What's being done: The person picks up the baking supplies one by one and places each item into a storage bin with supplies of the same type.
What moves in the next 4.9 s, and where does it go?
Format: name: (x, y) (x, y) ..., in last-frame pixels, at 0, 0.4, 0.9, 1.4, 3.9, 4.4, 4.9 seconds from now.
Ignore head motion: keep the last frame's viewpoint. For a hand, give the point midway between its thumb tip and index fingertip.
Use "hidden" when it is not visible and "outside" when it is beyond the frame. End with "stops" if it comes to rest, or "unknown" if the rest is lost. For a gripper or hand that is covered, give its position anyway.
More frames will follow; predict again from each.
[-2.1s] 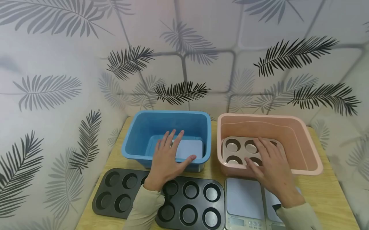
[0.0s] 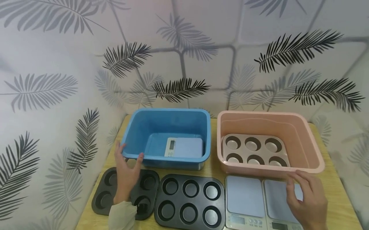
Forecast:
left hand: (139, 145) (132, 145) stops
right hand: (284, 172) (288, 184) (286, 180) (280, 180) unknown

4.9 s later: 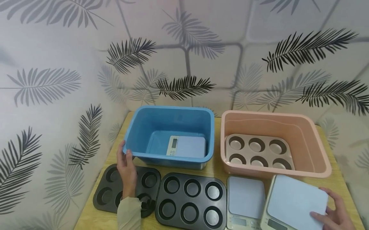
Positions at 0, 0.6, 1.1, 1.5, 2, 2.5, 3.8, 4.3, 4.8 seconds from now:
white digital kitchen scale: (295, 208) (257, 205) (233, 202) (227, 205) (220, 197) (203, 165) (194, 135) (186, 130) (181, 133)
right hand: (305, 190) (275, 190) (250, 182) (240, 181) (238, 183) (226, 171) (213, 132) (200, 125) (191, 125)

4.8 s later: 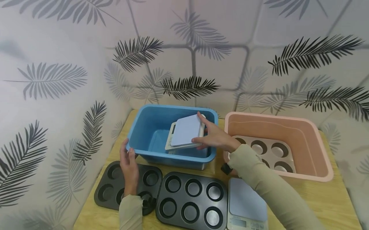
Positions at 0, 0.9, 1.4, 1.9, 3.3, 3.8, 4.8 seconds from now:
white digital kitchen scale: (185, 132) (185, 143) stops
right hand: (195, 125) (197, 121) (209, 123) (223, 132) (254, 179) (258, 184) (260, 185)

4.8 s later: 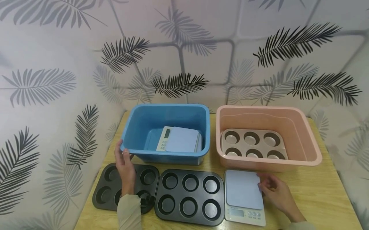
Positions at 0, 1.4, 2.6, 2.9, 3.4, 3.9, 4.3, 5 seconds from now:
white digital kitchen scale: (244, 197) (250, 201) (252, 198) (251, 196) (243, 170) (226, 143) (215, 135) (197, 128)
right hand: (253, 175) (258, 178) (259, 170) (259, 168) (259, 157) (242, 139) (231, 130) (214, 124)

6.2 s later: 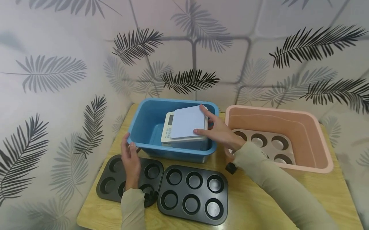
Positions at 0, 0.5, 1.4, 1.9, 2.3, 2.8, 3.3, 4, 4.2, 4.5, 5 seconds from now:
white digital kitchen scale: (185, 124) (184, 126) (186, 135) stops
left hand: (136, 135) (136, 135) (136, 136) (136, 135) (136, 135) (136, 135) (136, 137) (126, 151) (122, 152) (122, 150) (121, 155)
right hand: (198, 117) (193, 118) (200, 120) (206, 119) (213, 119) (224, 125) (242, 131) (274, 134) (282, 133) (290, 134) (309, 137)

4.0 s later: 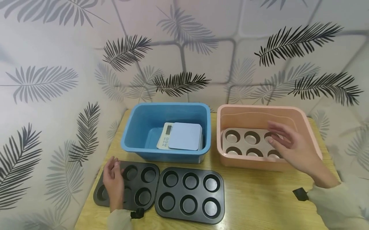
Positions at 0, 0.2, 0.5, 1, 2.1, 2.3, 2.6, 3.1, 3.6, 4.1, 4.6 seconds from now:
left hand: (121, 155) (117, 157) (117, 155) (116, 160) (108, 172) (109, 173) (109, 174) (105, 174) (101, 177) (95, 177) (100, 180)
right hand: (262, 130) (270, 129) (279, 130) (296, 132) (306, 141) (303, 143) (299, 144) stops

